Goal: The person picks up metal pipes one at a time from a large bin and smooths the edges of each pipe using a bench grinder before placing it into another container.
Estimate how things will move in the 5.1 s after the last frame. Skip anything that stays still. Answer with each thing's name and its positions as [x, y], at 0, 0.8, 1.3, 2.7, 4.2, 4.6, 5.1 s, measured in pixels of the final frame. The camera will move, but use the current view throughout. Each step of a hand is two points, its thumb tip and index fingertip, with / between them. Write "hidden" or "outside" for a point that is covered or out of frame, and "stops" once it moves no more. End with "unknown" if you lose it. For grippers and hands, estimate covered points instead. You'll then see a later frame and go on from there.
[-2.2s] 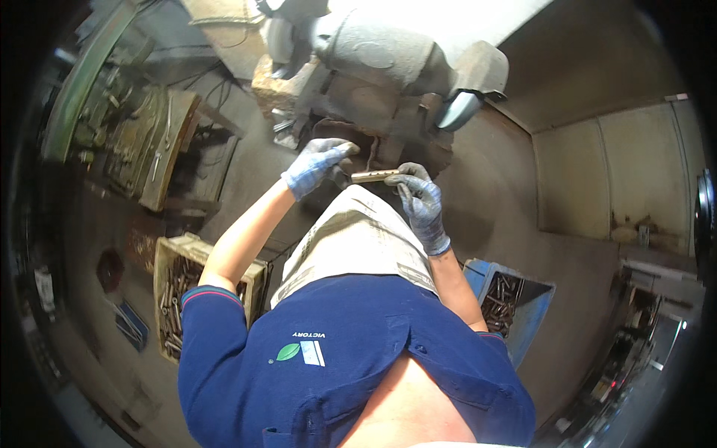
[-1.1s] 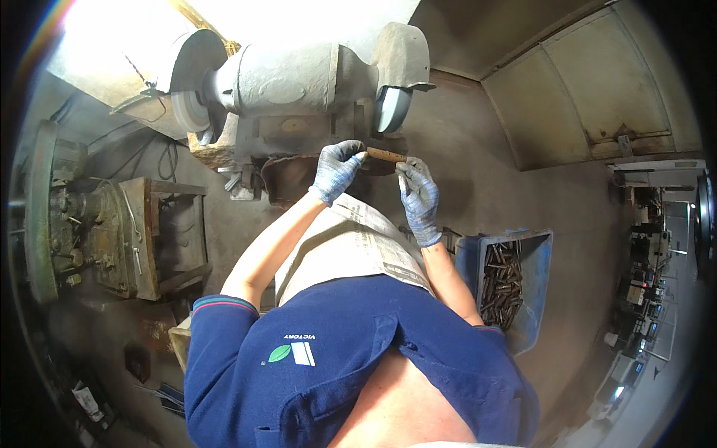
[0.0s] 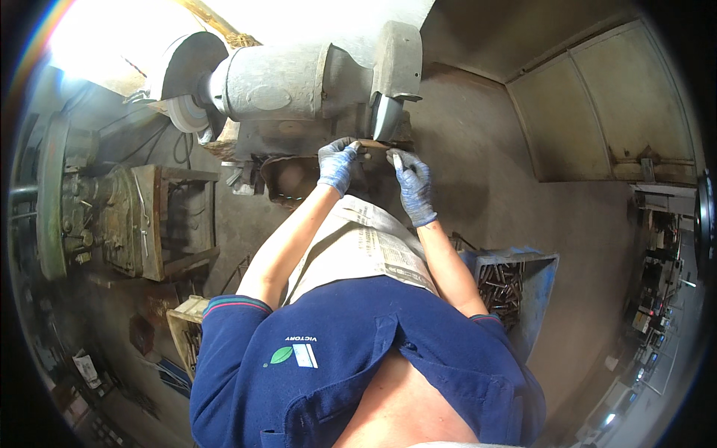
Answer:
short perforated metal pipe: [373, 144] [373, 144] [360, 147] [377, 157] [362, 141] [369, 158] [411, 211]
left hand: [359, 143]/[362, 143] [357, 138]/[360, 139] [341, 148]/[344, 146] [355, 155]/[358, 153] [346, 138]/[347, 139] [345, 163]/[348, 158] [373, 204]/[376, 194]
right hand: [394, 159]/[391, 154] [394, 154]/[388, 153] [383, 166]/[377, 158] [399, 180]/[396, 166] [383, 153]/[378, 149] [385, 182]/[386, 165] [405, 251]/[426, 230]

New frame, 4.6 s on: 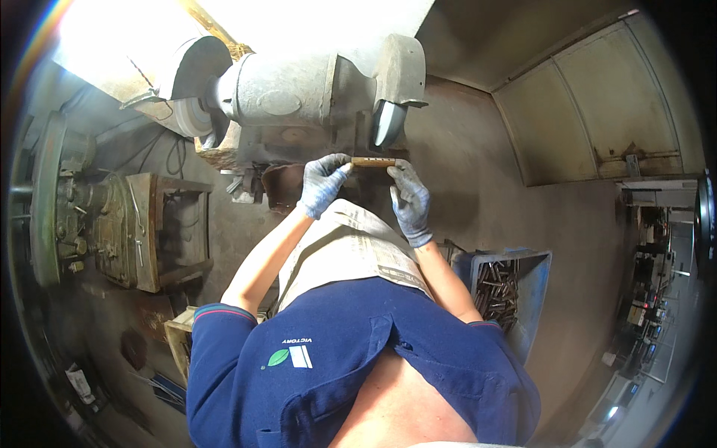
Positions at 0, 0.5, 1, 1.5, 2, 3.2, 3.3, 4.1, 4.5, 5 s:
short perforated metal pipe: [373, 162] [417, 210] hidden hidden hidden hidden hidden hidden hidden hidden
short perforated metal pipe: hidden hidden hidden hidden hidden [249, 269] [270, 249] [346, 199] [359, 189] [387, 176]
left hand: [350, 168]/[352, 163] [378, 205]/[381, 196] [350, 221]/[347, 210] [232, 294]/[231, 290] [236, 336]/[230, 334] [229, 257]/[230, 248] [249, 231]/[251, 224] [324, 187]/[323, 193] [339, 179]/[340, 185] [367, 174]/[370, 170]
right hand: [389, 185]/[390, 169] [412, 248]/[432, 227] [470, 265]/[476, 261] [379, 229]/[376, 227] [354, 223]/[354, 219] [305, 280]/[284, 264] [307, 285]/[287, 266] [352, 240]/[358, 211] [368, 217]/[368, 196] [404, 204]/[404, 189]

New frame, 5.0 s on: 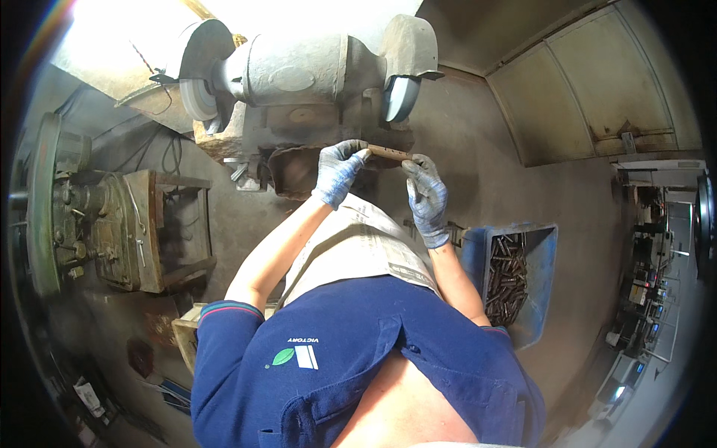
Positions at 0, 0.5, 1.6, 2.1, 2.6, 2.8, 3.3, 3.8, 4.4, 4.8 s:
short perforated metal pipe: [388, 152] [396, 133] [393, 132] [377, 130] [370, 133] [372, 138] [385, 118] [375, 108] [379, 113] [386, 109]
left hand: [367, 151]/[370, 148] [377, 134]/[380, 133] [380, 129]/[382, 128] [363, 128]/[366, 129] [351, 134]/[353, 132] [345, 139]/[348, 137] [361, 120]/[364, 121] [348, 104]/[351, 108] [359, 112]/[361, 113] [368, 107]/[371, 108]
right hand: [406, 180]/[405, 164] [409, 152]/[411, 141] [409, 142]/[406, 140] [395, 142]/[391, 138] [383, 150]/[386, 142] [378, 153]/[384, 142] [398, 136]/[399, 126] [388, 136]/[392, 116] [395, 131]/[394, 120] [402, 123]/[397, 118]

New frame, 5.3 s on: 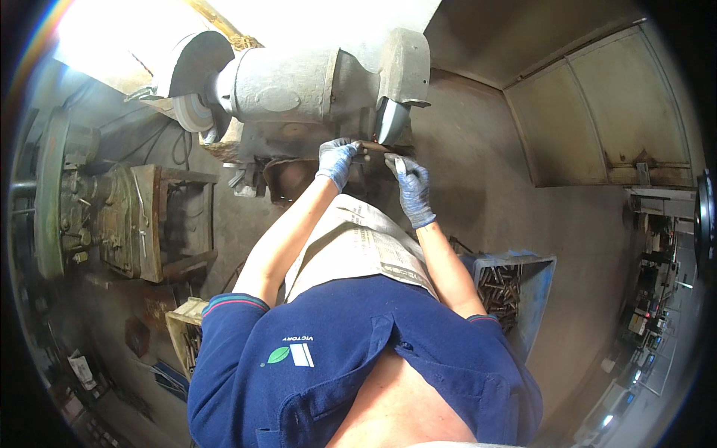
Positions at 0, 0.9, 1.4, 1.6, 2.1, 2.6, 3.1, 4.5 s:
short perforated metal pipe: [374, 147] [376, 162] [378, 159] [382, 155] [389, 150] [382, 149] [367, 145] hidden
left hand: [358, 142]/[361, 142] [352, 156]/[352, 158] [356, 158]/[357, 157] [362, 155]/[364, 155] [372, 147]/[376, 149] [368, 144]/[371, 147] [351, 140]/[355, 142] [303, 198]/[305, 196]
right hand: [396, 162]/[390, 159] [394, 193]/[394, 174] [397, 185]/[396, 169] [402, 179]/[398, 166] [408, 163]/[404, 158] [404, 161]/[398, 157] [390, 157]/[383, 153] [497, 275]/[505, 272]

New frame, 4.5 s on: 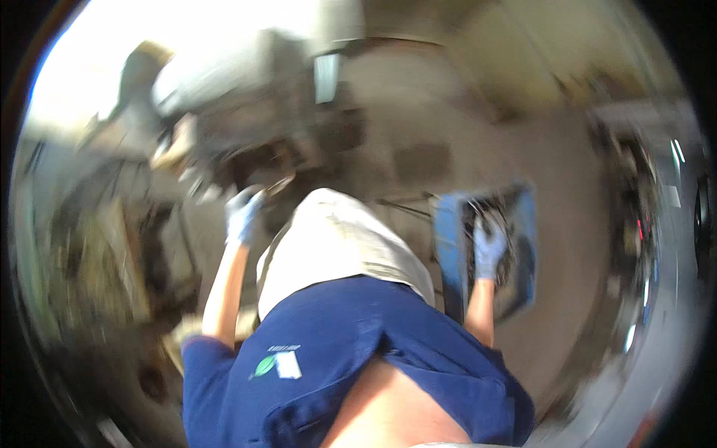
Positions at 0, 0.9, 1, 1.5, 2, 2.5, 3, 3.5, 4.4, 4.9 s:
short perforated metal pipe: hidden hidden hidden hidden [266, 194] [349, 119] [378, 94] [382, 82] [364, 69] [383, 71]
left hand: [262, 193]/[264, 190] [248, 314]/[245, 314] [261, 316]/[254, 315] [253, 323]/[248, 321] [248, 202]/[256, 195] [326, 115]/[338, 123] [353, 100]/[355, 98] [361, 81]/[364, 80] [347, 70]/[350, 69] [368, 69]/[370, 70]
right hand: [478, 219]/[485, 215] [370, 137]/[371, 139] [372, 138]/[370, 142] [381, 152]/[377, 153] [340, 174]/[320, 152] [367, 142]/[369, 117] [395, 119]/[396, 102] [402, 101]/[401, 90] [383, 80]/[382, 77] [403, 81]/[398, 81]

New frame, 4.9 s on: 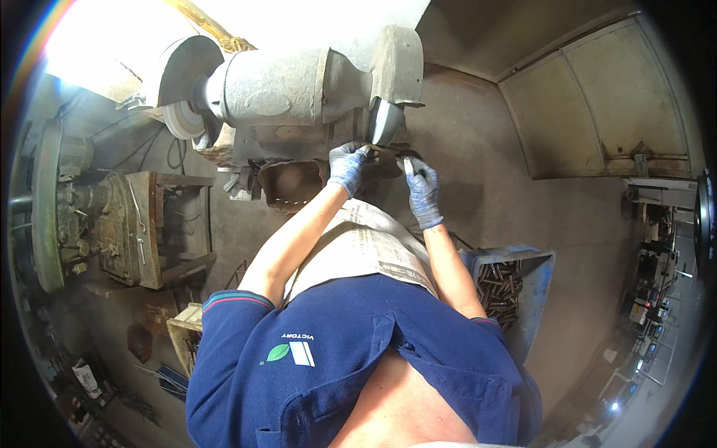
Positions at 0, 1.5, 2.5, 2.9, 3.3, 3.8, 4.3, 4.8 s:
short perforated metal pipe: [387, 149] [377, 168] [384, 155] [378, 149] [375, 148] [374, 148] [364, 176] [389, 202]
left hand: [371, 145]/[373, 146] [350, 169]/[353, 164] [364, 154]/[365, 154] [365, 146]/[367, 147] [360, 145]/[361, 146] [356, 144]/[357, 143] [349, 176]/[350, 174] [332, 204]/[335, 202]
right hand: [405, 163]/[400, 161] [391, 202]/[395, 180] [401, 176]/[399, 165] [399, 165]/[394, 159] [394, 163]/[390, 158] [397, 158]/[389, 151] [398, 182]/[383, 178] [398, 228]/[402, 212]

